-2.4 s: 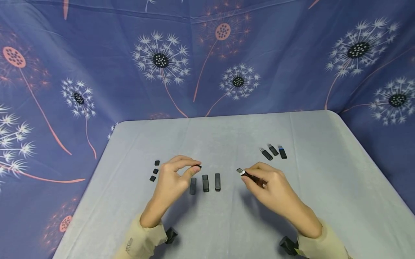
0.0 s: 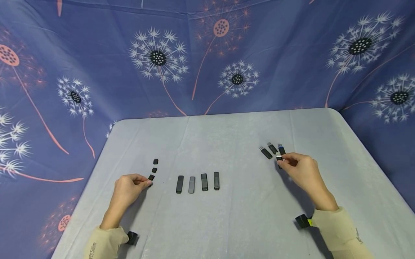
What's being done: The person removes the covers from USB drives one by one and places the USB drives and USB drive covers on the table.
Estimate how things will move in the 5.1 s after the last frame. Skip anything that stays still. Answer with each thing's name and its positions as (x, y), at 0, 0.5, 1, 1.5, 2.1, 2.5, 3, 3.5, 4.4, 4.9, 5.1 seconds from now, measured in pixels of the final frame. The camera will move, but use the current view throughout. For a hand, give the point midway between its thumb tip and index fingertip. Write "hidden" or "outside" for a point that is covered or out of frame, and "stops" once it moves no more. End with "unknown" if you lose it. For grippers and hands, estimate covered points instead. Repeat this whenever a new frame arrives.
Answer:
left hand: (151, 184) (151, 184) (150, 184) (141, 179) (147, 170) (171, 178) (184, 180) (192, 172) (210, 176) stops
right hand: (285, 160) (286, 164) (288, 165) (289, 164) (281, 164) (264, 170) (257, 168) (247, 169) (223, 180) (219, 181) (220, 182)

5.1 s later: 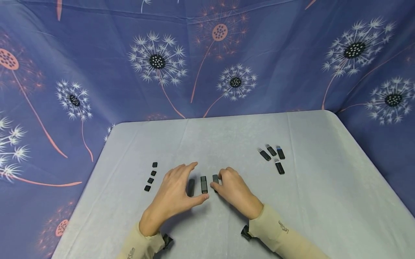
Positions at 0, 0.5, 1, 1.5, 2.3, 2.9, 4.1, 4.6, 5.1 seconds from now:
black USB drive: (216, 183) (218, 182) (221, 180) (234, 175) (235, 168) (235, 168) (233, 171) (233, 174) (228, 176)
small black USB cap: (215, 177) (214, 178) (216, 177) (225, 171) (226, 165) (225, 166) (222, 166) (221, 168) (219, 170)
left hand: (206, 180) (204, 180) (204, 180) (210, 178) (228, 163) (234, 168) (229, 169) (229, 171) (227, 172)
right hand: (219, 184) (223, 185) (224, 183) (232, 178) (236, 172) (234, 171) (227, 174) (226, 176) (223, 176)

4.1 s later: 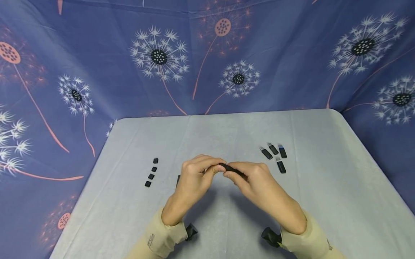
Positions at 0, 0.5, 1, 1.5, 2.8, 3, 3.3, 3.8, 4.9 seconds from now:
black USB drive: (233, 170) (233, 173) (229, 175) (228, 174) (228, 175) (227, 173) (227, 174) (226, 174) (226, 179)
small black USB cap: (222, 165) (221, 167) (219, 168) (221, 169) (220, 170) (220, 168) (220, 168) (219, 169) (219, 175)
left hand: (230, 167) (230, 170) (227, 170) (229, 169) (228, 171) (228, 169) (228, 171) (227, 171) (225, 179)
right hand: (227, 173) (227, 174) (223, 175) (225, 174) (226, 177) (226, 177) (226, 178) (226, 178) (225, 185)

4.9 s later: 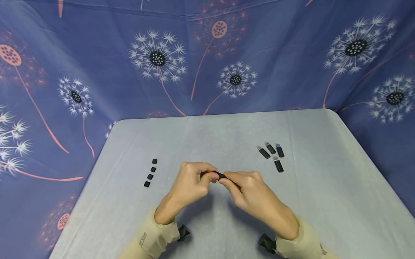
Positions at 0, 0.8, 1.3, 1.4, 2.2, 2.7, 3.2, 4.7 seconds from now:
black USB drive: (223, 177) (222, 179) (232, 178) (232, 178) (239, 176) (243, 175) (251, 170) (289, 154)
small black USB cap: (216, 173) (215, 176) (222, 173) (221, 173) (197, 164) (184, 159) (176, 163) (142, 170)
left hand: (222, 177) (221, 178) (231, 176) (230, 177) unknown

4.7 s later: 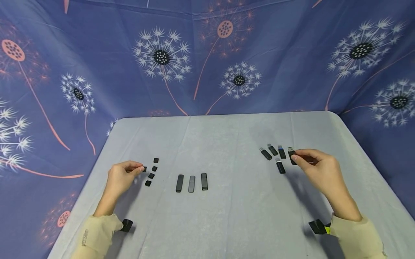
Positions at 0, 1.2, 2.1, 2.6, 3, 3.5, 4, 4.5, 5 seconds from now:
black USB drive: (292, 156) (301, 154) (299, 160) (294, 162) (293, 164) stops
small black USB cap: (145, 169) (149, 162) stops
left hand: (145, 167) (149, 160) (147, 156) (149, 152) (161, 154) (171, 157) (175, 162) (185, 172) (194, 176)
right hand: (299, 155) (309, 153) (306, 157) (300, 162) (300, 165) (301, 164) (299, 158) (284, 161) (264, 166)

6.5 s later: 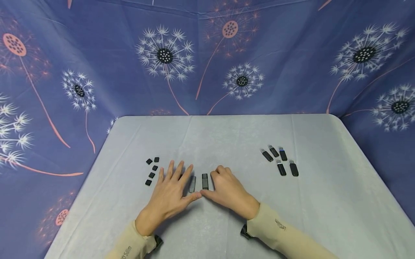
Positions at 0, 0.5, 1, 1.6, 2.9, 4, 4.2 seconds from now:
glossy dark USB drive with cap: (205, 181) (206, 179) (218, 176) (224, 171) (229, 168) (227, 171) (227, 171)
left hand: (200, 181) (199, 177) (204, 172) (218, 167) (223, 160) (229, 171) (229, 171)
right hand: (210, 186) (212, 185) (221, 179) (228, 174) (233, 171) (231, 176) (231, 177)

